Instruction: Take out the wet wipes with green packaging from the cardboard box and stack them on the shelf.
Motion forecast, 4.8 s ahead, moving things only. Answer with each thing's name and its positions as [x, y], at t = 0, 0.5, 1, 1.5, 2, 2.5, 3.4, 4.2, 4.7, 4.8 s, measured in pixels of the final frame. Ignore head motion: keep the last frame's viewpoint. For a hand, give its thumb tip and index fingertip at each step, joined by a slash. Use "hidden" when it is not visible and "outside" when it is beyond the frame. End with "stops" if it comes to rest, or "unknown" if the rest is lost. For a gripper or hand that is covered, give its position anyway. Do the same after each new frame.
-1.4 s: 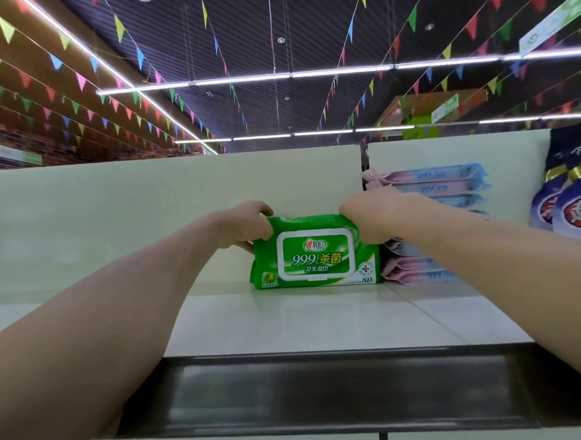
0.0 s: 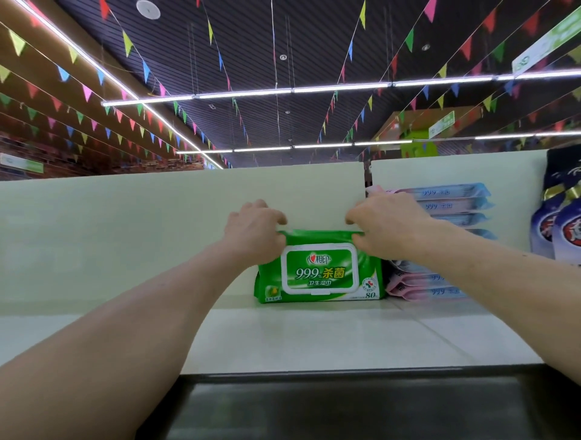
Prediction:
large green wet wipes pack: [319, 267] [320, 266] [317, 268] [331, 283] stops
left hand: [280, 230]/[287, 214] [314, 278]/[314, 219] [311, 263]/[309, 229] [319, 257]/[315, 224] [306, 274]/[301, 242] [216, 292]/[209, 237] unknown
right hand: [353, 226]/[351, 221] [335, 262]/[316, 220] [337, 260]/[324, 225] [338, 261]/[321, 225] [330, 282]/[326, 259] [231, 295]/[219, 246] unknown

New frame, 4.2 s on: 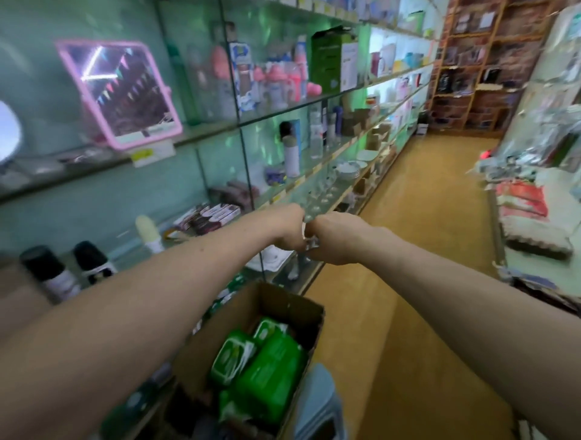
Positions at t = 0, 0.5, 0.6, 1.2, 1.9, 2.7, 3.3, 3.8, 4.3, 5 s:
large green wet wipes pack: [270, 377] [270, 377] [270, 377] [259, 370] [261, 326] [255, 292] [340, 202] outside outside hidden
left hand: [305, 246]/[299, 226] [262, 342]/[251, 330] [262, 354]/[249, 341] [261, 356]/[249, 367] [235, 310]/[254, 323] [233, 290]/[245, 299] [324, 167]/[291, 173] outside/[496, 36] outside outside
right hand: [307, 248]/[308, 238] [274, 331]/[279, 321] [274, 344]/[277, 328] [256, 362]/[263, 354] [259, 336]/[245, 301] [270, 271]/[283, 264] [378, 183]/[383, 208] outside outside unknown

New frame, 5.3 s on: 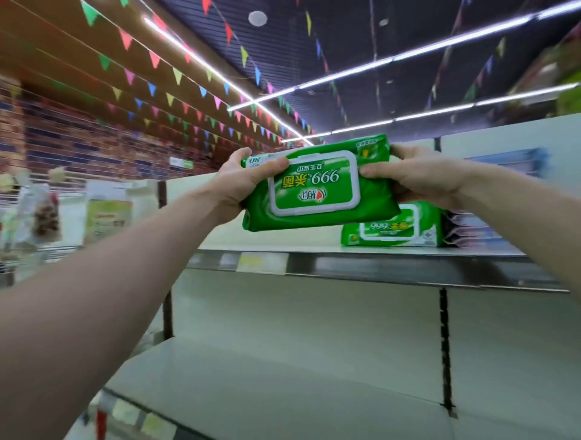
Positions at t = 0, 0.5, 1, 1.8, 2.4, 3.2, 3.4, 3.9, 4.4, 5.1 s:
large green wet wipes pack: [318, 183] [358, 170] [375, 189] [383, 222] [386, 192] [388, 222] [387, 222] stops
left hand: [287, 162]/[253, 150] [336, 154]/[312, 143] [358, 172]/[345, 162] [353, 205]/[350, 212] [352, 178]/[342, 172] [377, 211]/[391, 201] [371, 210]/[369, 201] [329, 209]/[340, 208] [325, 213]/[329, 212] [372, 227]/[370, 211]
right hand: [358, 172]/[358, 161] [393, 158]/[398, 142] [412, 183]/[411, 169] [424, 213]/[423, 195] [362, 185]/[373, 170] [432, 227]/[434, 211] [441, 201]/[424, 191] [446, 202]/[437, 196] [457, 197]/[449, 199] [393, 241]/[389, 196]

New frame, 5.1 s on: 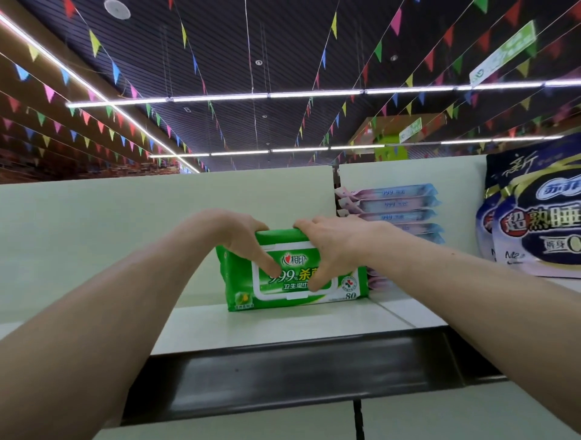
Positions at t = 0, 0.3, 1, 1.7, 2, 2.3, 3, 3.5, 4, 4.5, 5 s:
large green wet wipes pack: [293, 269] [290, 270] [281, 295] stops
left hand: [278, 274]/[271, 249] [278, 277]/[270, 252] [261, 270]/[253, 213] unknown
right hand: [306, 292]/[294, 231] [309, 290]/[285, 230] [269, 274]/[256, 217] unknown

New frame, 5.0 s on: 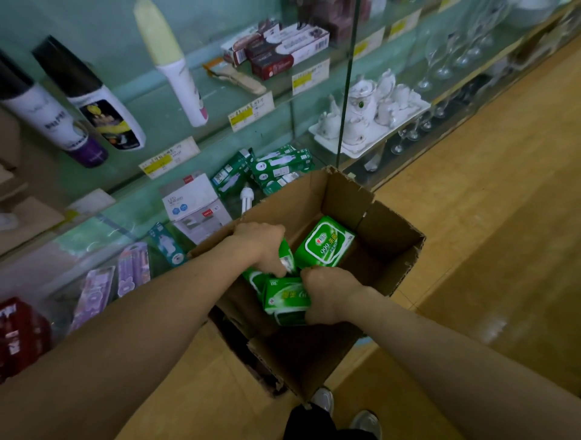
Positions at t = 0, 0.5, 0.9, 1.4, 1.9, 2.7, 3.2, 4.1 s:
small green wet wipes pack: [271, 266] [327, 159] outside hidden hidden hidden hidden hidden
small green wet wipes pack: [290, 298] [431, 173] hidden hidden hidden hidden hidden hidden
left hand: [284, 273]/[277, 245] [353, 141]/[309, 132] outside unknown
right hand: [303, 313]/[303, 282] [395, 183]/[437, 190] outside unknown

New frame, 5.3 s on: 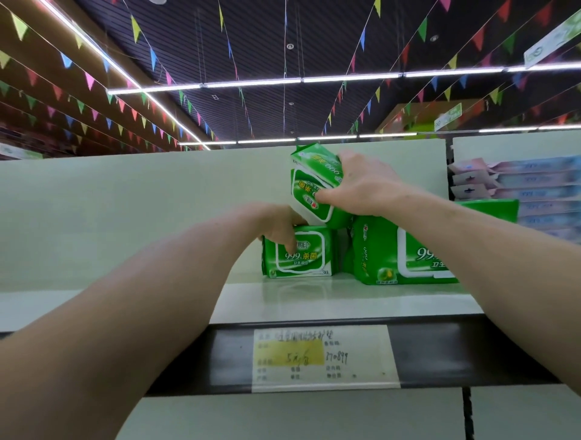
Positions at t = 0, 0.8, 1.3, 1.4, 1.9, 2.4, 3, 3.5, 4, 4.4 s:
small green wet wipes pack: [320, 186] [275, 194] [278, 218] [278, 228] [294, 257] [296, 257] [300, 257] [299, 257] [323, 258] [323, 258]
left hand: [294, 252]/[308, 228] [277, 188]/[276, 171] [276, 228]/[282, 211] [275, 234]/[279, 221] [279, 250]/[277, 225] [275, 267]/[275, 229] [287, 263]/[289, 230] [300, 255]/[292, 234] [247, 244]/[239, 215] [3, 262]/outside
right hand: [313, 194]/[329, 178] [281, 206]/[288, 184] [294, 213]/[302, 168] [300, 226]/[301, 189] [317, 239]/[315, 223] [317, 251]/[315, 224] [307, 251]/[302, 229] [307, 251]/[304, 239] [270, 236]/[259, 212] [45, 266]/[40, 236]

